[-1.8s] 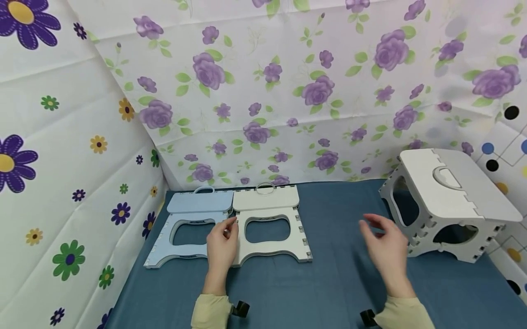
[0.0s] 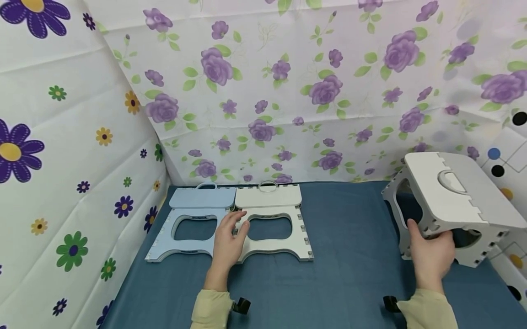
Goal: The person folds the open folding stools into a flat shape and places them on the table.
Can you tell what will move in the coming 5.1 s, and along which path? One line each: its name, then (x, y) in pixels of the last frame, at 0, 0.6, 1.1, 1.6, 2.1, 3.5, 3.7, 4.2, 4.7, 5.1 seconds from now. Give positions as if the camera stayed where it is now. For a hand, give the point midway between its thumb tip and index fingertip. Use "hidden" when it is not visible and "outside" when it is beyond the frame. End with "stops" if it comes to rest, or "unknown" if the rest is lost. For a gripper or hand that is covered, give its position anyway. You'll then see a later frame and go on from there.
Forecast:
light gray folding stool: (451, 207) (447, 206) (432, 203) (412, 203) (397, 207) (395, 208) (394, 208) (385, 209) (377, 211) (376, 211)
left hand: (246, 215) (246, 216) (247, 216) (247, 217) (249, 217) (261, 220) (267, 220) (300, 225) (327, 234) (331, 238)
right hand: (419, 223) (417, 226) (414, 228) (409, 232) (409, 234) (416, 234) (414, 233) (404, 228) (396, 227) (392, 234)

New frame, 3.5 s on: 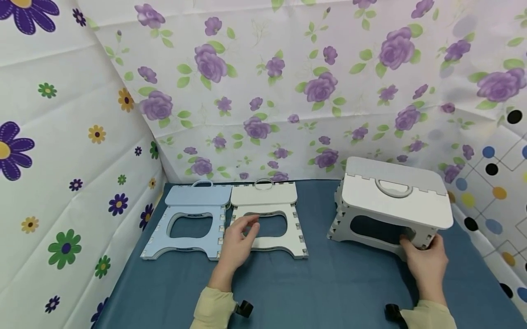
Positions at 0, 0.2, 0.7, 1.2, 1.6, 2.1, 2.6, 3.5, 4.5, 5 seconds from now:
light gray folding stool: (390, 207) (389, 207) (380, 207) (372, 210) stops
left hand: (256, 218) (262, 218) (294, 223) (321, 232) (326, 236) stops
right hand: (410, 232) (408, 231) (399, 226) (390, 225) (386, 232) (384, 239) (382, 239) stops

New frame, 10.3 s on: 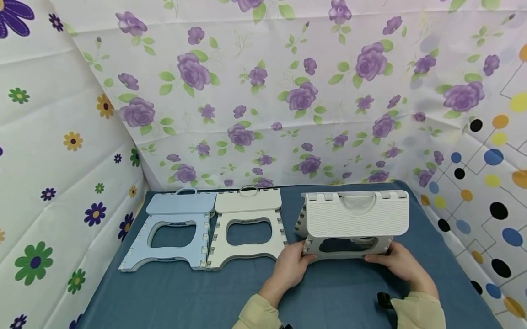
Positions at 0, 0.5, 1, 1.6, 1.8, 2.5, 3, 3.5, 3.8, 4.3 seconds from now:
light gray folding stool: (353, 222) (354, 223) (354, 223) (354, 225) (354, 225) (355, 225) (344, 214) (332, 216) (331, 219) (330, 220)
left hand: (312, 249) (309, 245) (310, 247) (308, 247) (305, 242) (307, 245) (305, 240) (303, 233) stops

